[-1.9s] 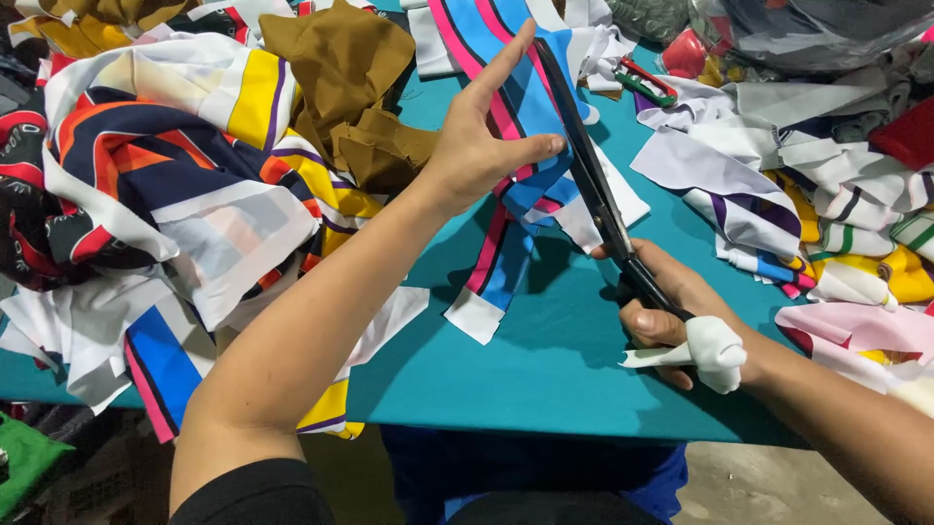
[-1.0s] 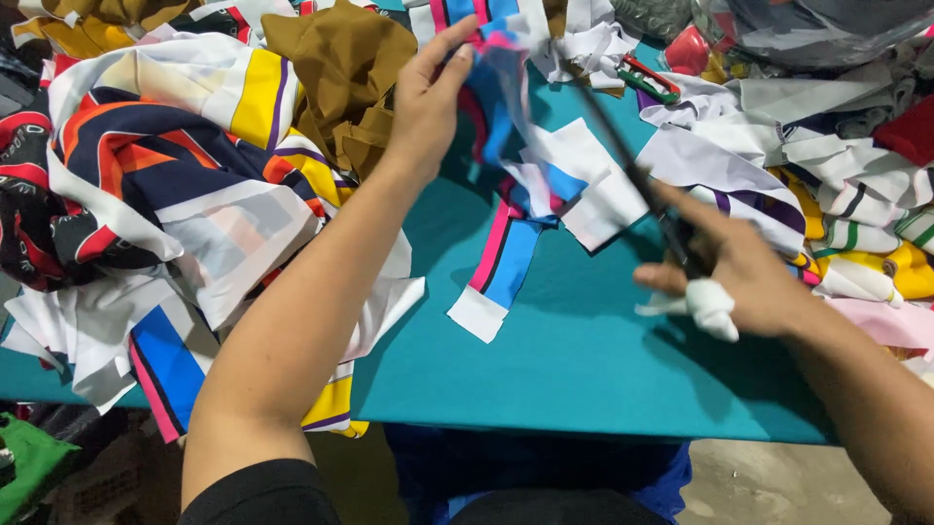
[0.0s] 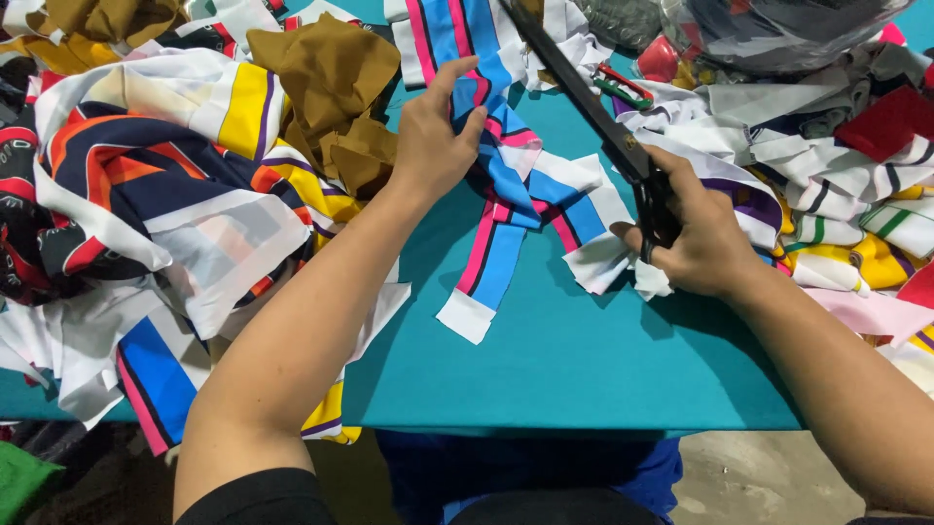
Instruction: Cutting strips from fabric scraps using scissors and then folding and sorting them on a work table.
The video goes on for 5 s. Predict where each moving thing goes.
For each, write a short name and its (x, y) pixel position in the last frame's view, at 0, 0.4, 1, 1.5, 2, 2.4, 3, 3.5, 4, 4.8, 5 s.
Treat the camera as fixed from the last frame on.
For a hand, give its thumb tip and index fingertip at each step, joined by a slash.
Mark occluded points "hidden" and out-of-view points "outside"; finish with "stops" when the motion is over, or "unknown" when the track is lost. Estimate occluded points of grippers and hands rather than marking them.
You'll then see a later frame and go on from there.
large black scissors: (616, 139) (607, 145) (841, 113) (703, 136) (650, 123) (653, 122) (669, 116) (655, 110) (633, 113) (615, 128) (597, 133)
blue, pink and white striped fabric: (505, 146) (500, 142) (524, 147) (542, 151) (531, 139) (548, 157) (548, 157) (522, 164) (533, 167) (522, 163) (523, 164)
left hand: (485, 106)/(475, 61) (487, 84)/(465, 45) (588, 268)/(612, 219) (610, 293)/(654, 302) (560, 216)/(589, 204) (513, 146)/(538, 135) (518, 301)/(538, 249) (504, 276)/(510, 270) (525, 223)/(521, 236) (513, 150)/(467, 129) (500, 140)/(491, 132)
right hand: (618, 239)/(639, 148) (612, 241)/(629, 141) (728, 175)/(846, 99) (639, 236)/(690, 144) (624, 226)/(665, 125) (626, 223)/(669, 125) (649, 217)/(693, 111) (643, 228)/(683, 122) (597, 195)/(646, 107) (594, 219)/(637, 128) (592, 214)/(620, 126)

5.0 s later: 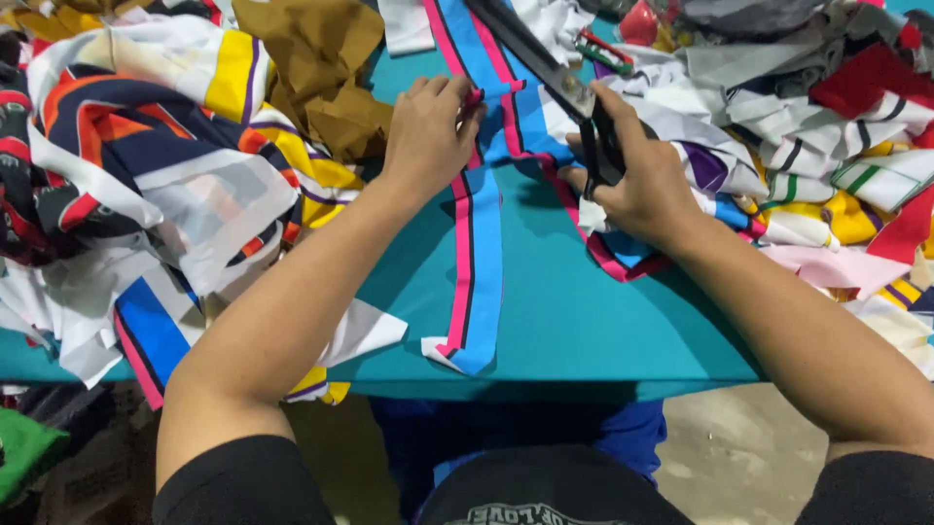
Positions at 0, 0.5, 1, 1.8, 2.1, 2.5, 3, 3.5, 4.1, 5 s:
large black scissors: (572, 93) (589, 75) (620, 59) (616, 62) (629, 86) (580, 143) (575, 136) (573, 149) (573, 149) (543, 163)
blue, pink and white striped fabric: (504, 128) (507, 127) (524, 140) (505, 123) (512, 137) (500, 115) (500, 133) (499, 118) stops
left hand: (481, 105)/(472, 98) (516, 142)/(491, 61) (503, 146)/(505, 119) (494, 99)/(473, 76) (499, 116)/(520, 103) (446, 25)/(468, 6) (484, 88)/(500, 59) (443, 38)/(455, 20) (449, 39)/outside (497, 76)/outside
right hand: (570, 175)/(594, 85) (579, 165)/(615, 72) (590, 146)/(642, 55) (589, 149)/(634, 58) (580, 173)/(630, 74) (621, 218)/(566, 148) (657, 191)/(563, 161) (663, 179)/(580, 159) (664, 184)/(565, 164) (592, 246)/(533, 187)

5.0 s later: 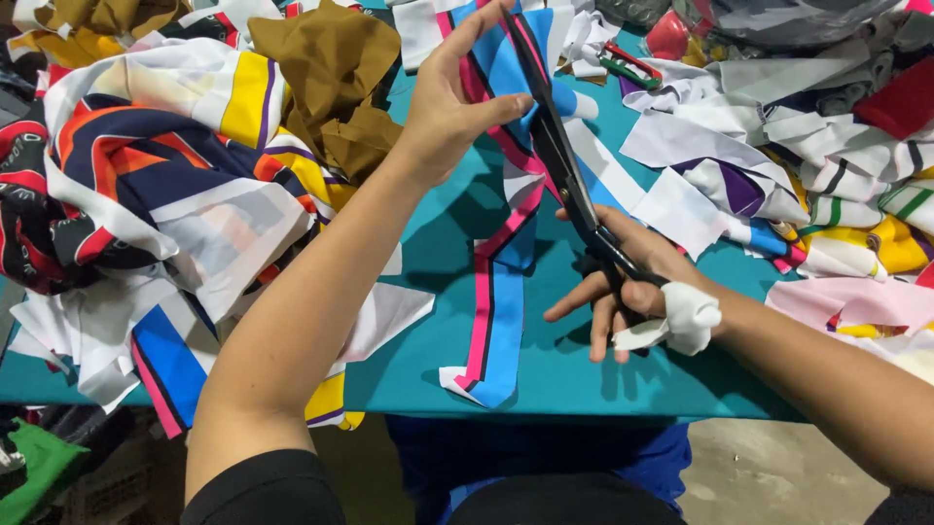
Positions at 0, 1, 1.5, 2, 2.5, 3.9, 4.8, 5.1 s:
left hand: (526, 101)/(506, 10) (546, 114)/(517, 4) (537, 102)/(508, 3) (531, 93)/(520, 12) (547, 111)/outside (542, 106)/outside stops
right hand: (629, 293)/(561, 218) (603, 295)/(570, 220) (587, 296)/(564, 217) (601, 294)/(569, 220) (609, 292)/(575, 215) (597, 292)/(575, 220) (608, 289)/(576, 216) (596, 292)/(575, 221)

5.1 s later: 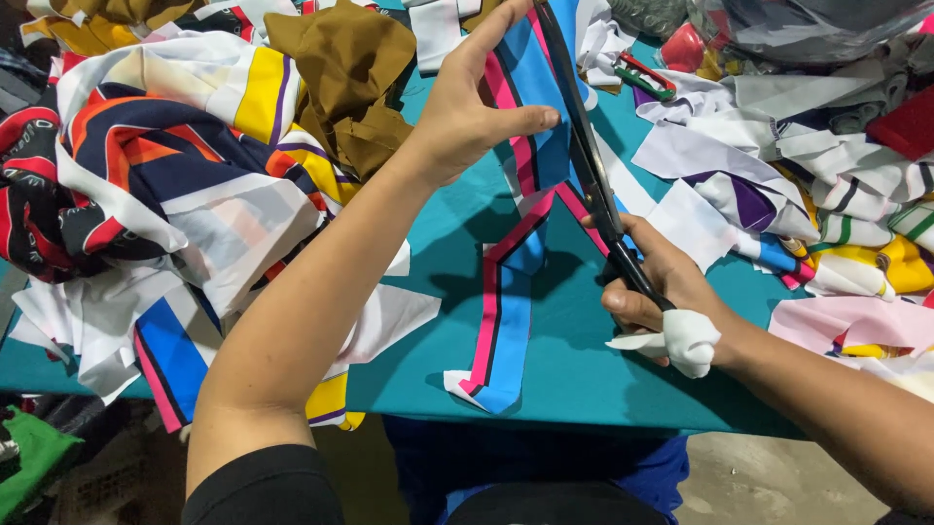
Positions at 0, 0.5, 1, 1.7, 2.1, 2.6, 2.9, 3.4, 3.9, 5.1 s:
left hand: (554, 115)/(530, 6) (530, 69)/outside (554, 109)/(525, 1) (527, 70)/outside (549, 103)/outside (547, 102)/outside (542, 89)/(528, 2) (543, 93)/(521, 3) (553, 109)/(523, 2) (558, 112)/outside

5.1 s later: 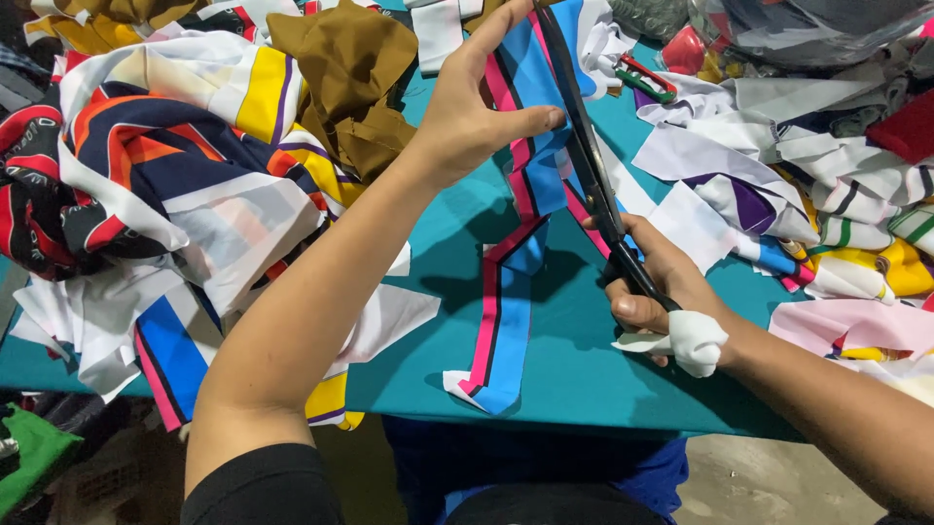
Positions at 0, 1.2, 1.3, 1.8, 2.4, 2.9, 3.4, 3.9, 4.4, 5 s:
left hand: (558, 114)/(527, 2) (547, 97)/(522, 1) (550, 104)/(521, 0) (546, 95)/(534, 7) (554, 112)/(526, 4) (563, 125)/(527, 7) (561, 126)/(529, 8) (534, 82)/(525, 7) (557, 111)/(529, 5) (539, 70)/outside

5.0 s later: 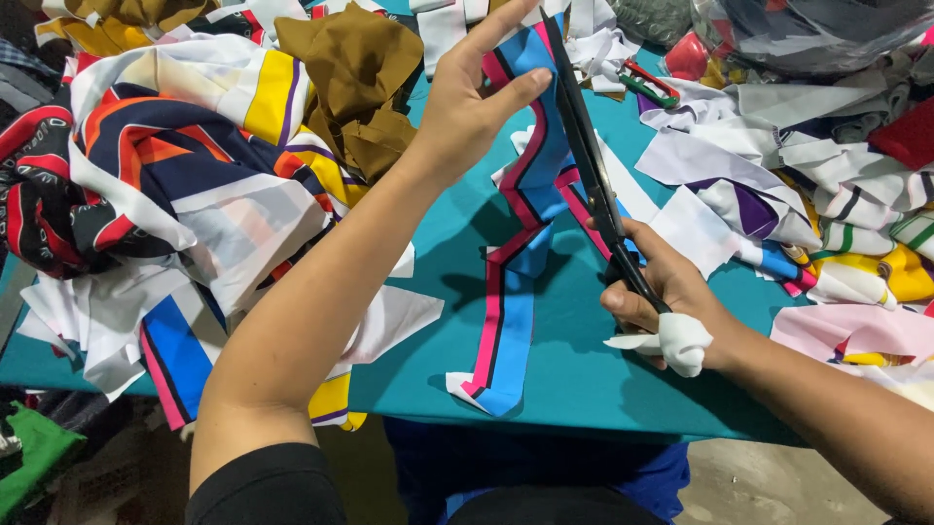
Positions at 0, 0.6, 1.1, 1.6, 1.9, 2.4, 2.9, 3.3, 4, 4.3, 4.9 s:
blue, pink and white striped fabric: (539, 172) (545, 175) (545, 174) (538, 177) (543, 186) (547, 189) (546, 191) (553, 197) (544, 189) (545, 193) (549, 196)
left hand: (544, 74)/outside (567, 117)/(534, 5) (520, 51)/(507, 25) (508, 54)/(522, 65) (526, 68)/(551, 72) (529, 75)/(560, 71) (535, 77)/(559, 85) (546, 95)/(575, 88) (549, 82)/(556, 76) (546, 88)/(552, 76) (546, 88)/(564, 80)

